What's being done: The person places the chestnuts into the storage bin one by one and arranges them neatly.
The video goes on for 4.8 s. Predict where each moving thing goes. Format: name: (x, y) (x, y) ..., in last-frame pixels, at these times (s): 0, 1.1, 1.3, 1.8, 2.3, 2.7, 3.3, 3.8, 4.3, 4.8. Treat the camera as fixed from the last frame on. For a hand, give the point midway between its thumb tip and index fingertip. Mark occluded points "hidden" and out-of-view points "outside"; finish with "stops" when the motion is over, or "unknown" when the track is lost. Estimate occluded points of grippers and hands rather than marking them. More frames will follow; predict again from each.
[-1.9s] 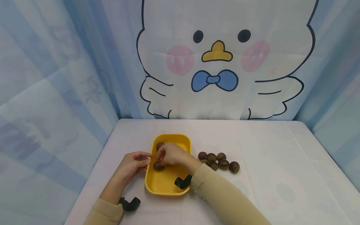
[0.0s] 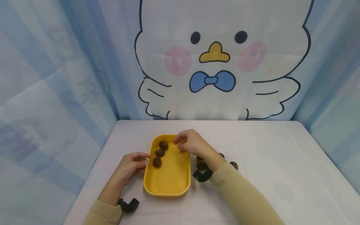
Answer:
brown chestnut: (233, 166) (233, 166) (233, 166) (233, 166) (232, 167) (232, 167) (227, 161) (211, 160) (196, 159) (179, 157)
right hand: (177, 145) (215, 149) (222, 152) (231, 160) (231, 165) (231, 166) (226, 160) (210, 159) (196, 156) (179, 155)

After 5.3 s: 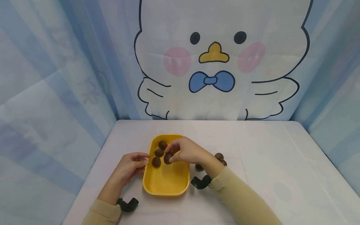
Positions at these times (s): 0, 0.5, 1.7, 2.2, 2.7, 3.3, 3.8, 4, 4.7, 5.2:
brown chestnut: (168, 158) (158, 162) (155, 170) stops
right hand: (168, 157) (159, 159) (154, 168) (157, 166) (162, 162) (176, 156) (199, 151) (207, 151) (219, 151) (218, 153)

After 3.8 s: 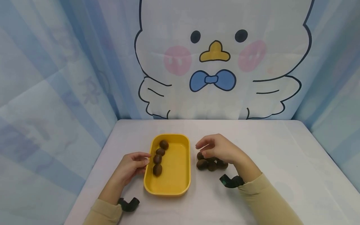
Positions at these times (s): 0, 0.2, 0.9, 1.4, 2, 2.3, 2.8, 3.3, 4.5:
brown chestnut: (220, 156) (220, 156) (220, 156) (220, 156) (220, 156) (222, 156) (221, 153) (211, 150) (180, 155)
right hand: (200, 150) (208, 151) (220, 151) (219, 153) (219, 155) (222, 155) (219, 153) (210, 150) (180, 154)

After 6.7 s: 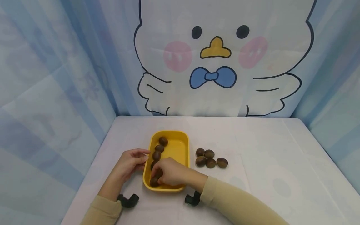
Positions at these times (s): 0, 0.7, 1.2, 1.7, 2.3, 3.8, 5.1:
right hand: (157, 179) (164, 156) (168, 144) (168, 138) (166, 141) (174, 140) (217, 149)

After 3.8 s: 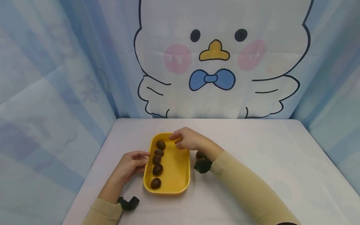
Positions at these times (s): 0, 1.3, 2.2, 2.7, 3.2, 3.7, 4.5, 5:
brown chestnut: (222, 164) (222, 164) (222, 165) (221, 162) (217, 157) (205, 148) (180, 140) (171, 140)
right hand: (174, 142) (217, 150) (220, 162) (221, 161) (216, 156) (205, 146) (180, 139) (172, 140)

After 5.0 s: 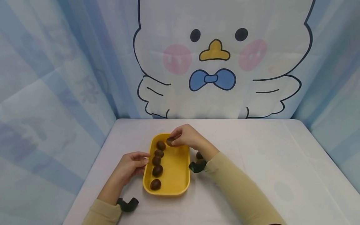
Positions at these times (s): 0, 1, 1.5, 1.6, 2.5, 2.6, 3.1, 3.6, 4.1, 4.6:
right hand: (172, 141) (169, 144) (170, 143) (170, 142) (180, 135) (182, 134) (194, 136) (207, 143) (210, 152) (210, 155)

